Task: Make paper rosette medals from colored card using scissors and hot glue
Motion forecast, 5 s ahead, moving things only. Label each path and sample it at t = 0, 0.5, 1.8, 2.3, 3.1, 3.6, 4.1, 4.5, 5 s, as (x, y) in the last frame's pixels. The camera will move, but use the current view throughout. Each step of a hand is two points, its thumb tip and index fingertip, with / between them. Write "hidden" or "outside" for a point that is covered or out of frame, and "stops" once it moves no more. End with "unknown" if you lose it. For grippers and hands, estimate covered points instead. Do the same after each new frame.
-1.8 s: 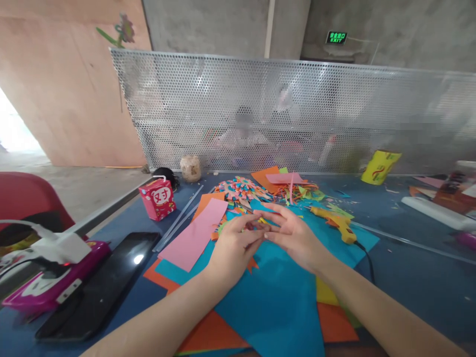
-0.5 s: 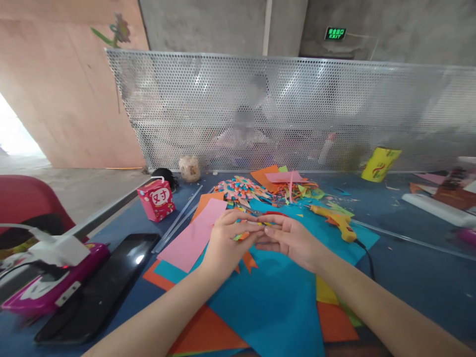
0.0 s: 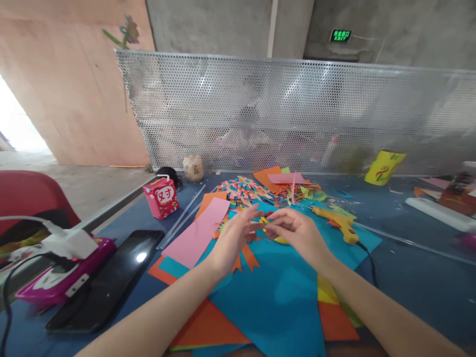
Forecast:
pink card sheet: (198, 233) (198, 233) (198, 233) (198, 233) (198, 233) (205, 228) (206, 212) (203, 203) (209, 195)
scissors with yellow and red handles: (277, 230) (277, 230) (277, 230) (277, 230) (277, 230) (277, 230) (266, 217) (273, 211) (302, 193)
left hand: (250, 212)/(266, 209) (236, 210)/(262, 199) (234, 236)/(229, 213) (238, 236)/(232, 212) (232, 229)/(226, 211) (207, 224)/(202, 207) (194, 211)/(200, 207) (192, 197)/(194, 196) (204, 197)/(199, 202)
right hand: (268, 226)/(270, 221) (258, 234)/(266, 206) (280, 210)/(281, 203) unknown

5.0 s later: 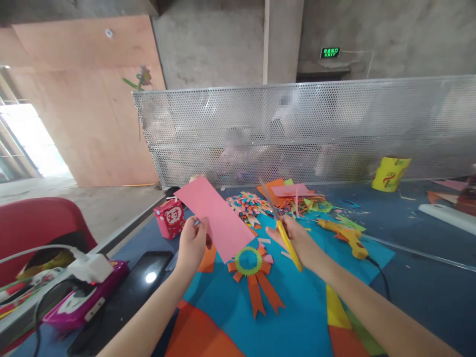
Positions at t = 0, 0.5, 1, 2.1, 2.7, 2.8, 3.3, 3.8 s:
pink card sheet: (213, 216) (206, 209) (202, 208) (208, 208) (210, 211) stops
scissors with yellow and red handles: (282, 226) (279, 234) (273, 239) stops
left hand: (210, 218)/(206, 222) (201, 210)/(197, 217) (195, 212)/(193, 217) (202, 214)/(200, 221) (202, 214)/(200, 220) (202, 214)/(200, 221) (206, 214)/(202, 220) (207, 214)/(204, 221)
right hand: (266, 230)/(278, 231) (268, 241)/(281, 243) (268, 247)/(283, 253) (267, 244)/(282, 250) stops

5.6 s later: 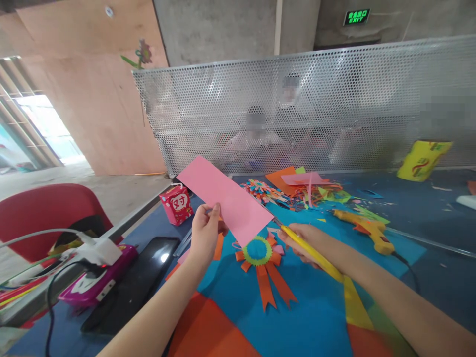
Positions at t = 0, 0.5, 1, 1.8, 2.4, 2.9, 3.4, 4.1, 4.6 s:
pink card sheet: (225, 199) (234, 203) (236, 205) (239, 209) (241, 210) (246, 212) (249, 215) (253, 218) (257, 222)
left hand: (221, 203)/(217, 210) (224, 204)/(218, 212) (227, 205)/(222, 212) (233, 207)/(227, 213) (235, 209)/(229, 214) (239, 211)/(232, 215) (241, 213)/(234, 219) (245, 216)/(239, 220) (247, 217)/(239, 224)
right hand: (275, 232)/(291, 243) (272, 232)/(289, 244) (275, 233)/(287, 244) (268, 239)/(287, 243) (264, 237)/(286, 241) (268, 236)/(285, 242) (268, 236)/(284, 242) (268, 232)/(283, 242) (274, 229)/(286, 242)

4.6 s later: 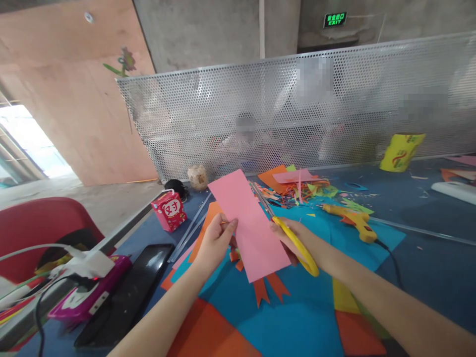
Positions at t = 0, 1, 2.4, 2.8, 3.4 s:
pink card sheet: (248, 223) (250, 227) (262, 237) (245, 225) (262, 205)
scissors with yellow and red handles: (278, 223) (277, 227) (282, 224) (289, 213) (285, 211)
left hand: (238, 219)/(231, 226) (241, 222)/(235, 226) (252, 230)/(244, 236) (238, 219)/(231, 225) (255, 203)/(249, 207)
right hand: (264, 228)/(276, 240) (262, 230)/(272, 240) (265, 225)/(276, 238) (274, 207)/(287, 224) (272, 217)/(281, 209)

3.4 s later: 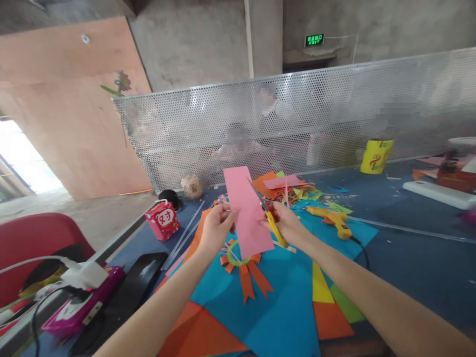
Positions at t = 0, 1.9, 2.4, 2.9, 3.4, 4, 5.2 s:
pink card sheet: (247, 210) (292, 184) (287, 189) (278, 196) (259, 215) (254, 218) (230, 216)
scissors with yellow and red handles: (269, 214) (326, 178) (311, 185) (300, 194) (282, 214) (279, 220) (275, 233)
left hand: (240, 208)/(236, 213) (281, 196)/(284, 181) (259, 195)/(249, 173) (236, 214)/(231, 179) (203, 209)/(219, 191) (204, 212)/(216, 196) (227, 228)/(226, 226)
right hand: (257, 221)/(266, 213) (310, 177)/(320, 178) (298, 183)/(308, 181) (287, 192)/(296, 187) (264, 214)/(278, 207) (263, 218)/(273, 211) (258, 235)/(265, 226)

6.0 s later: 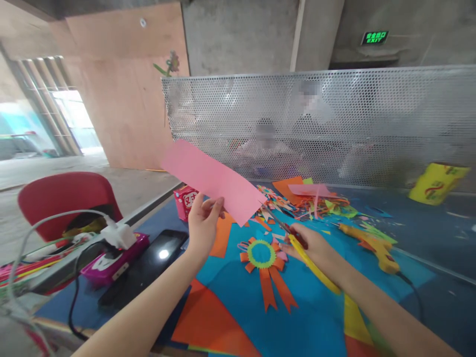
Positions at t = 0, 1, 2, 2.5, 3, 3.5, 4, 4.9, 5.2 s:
pink card sheet: (213, 181) (218, 181) (219, 181) (219, 185) (231, 196) (223, 186) (224, 188) (234, 194) (236, 196)
left hand: (224, 200)/(218, 196) (228, 202)/(222, 195) (228, 201)/(218, 196) (228, 203)/(220, 203) (220, 201)/(220, 208) (223, 199)/(223, 208) (226, 201)/(225, 210) (230, 203)/(229, 212) (232, 203)/(231, 210)
right hand: (280, 246)/(289, 243) (280, 247)/(295, 247) (281, 246)/(295, 247) (282, 246)/(297, 247) (280, 249)/(298, 251) stops

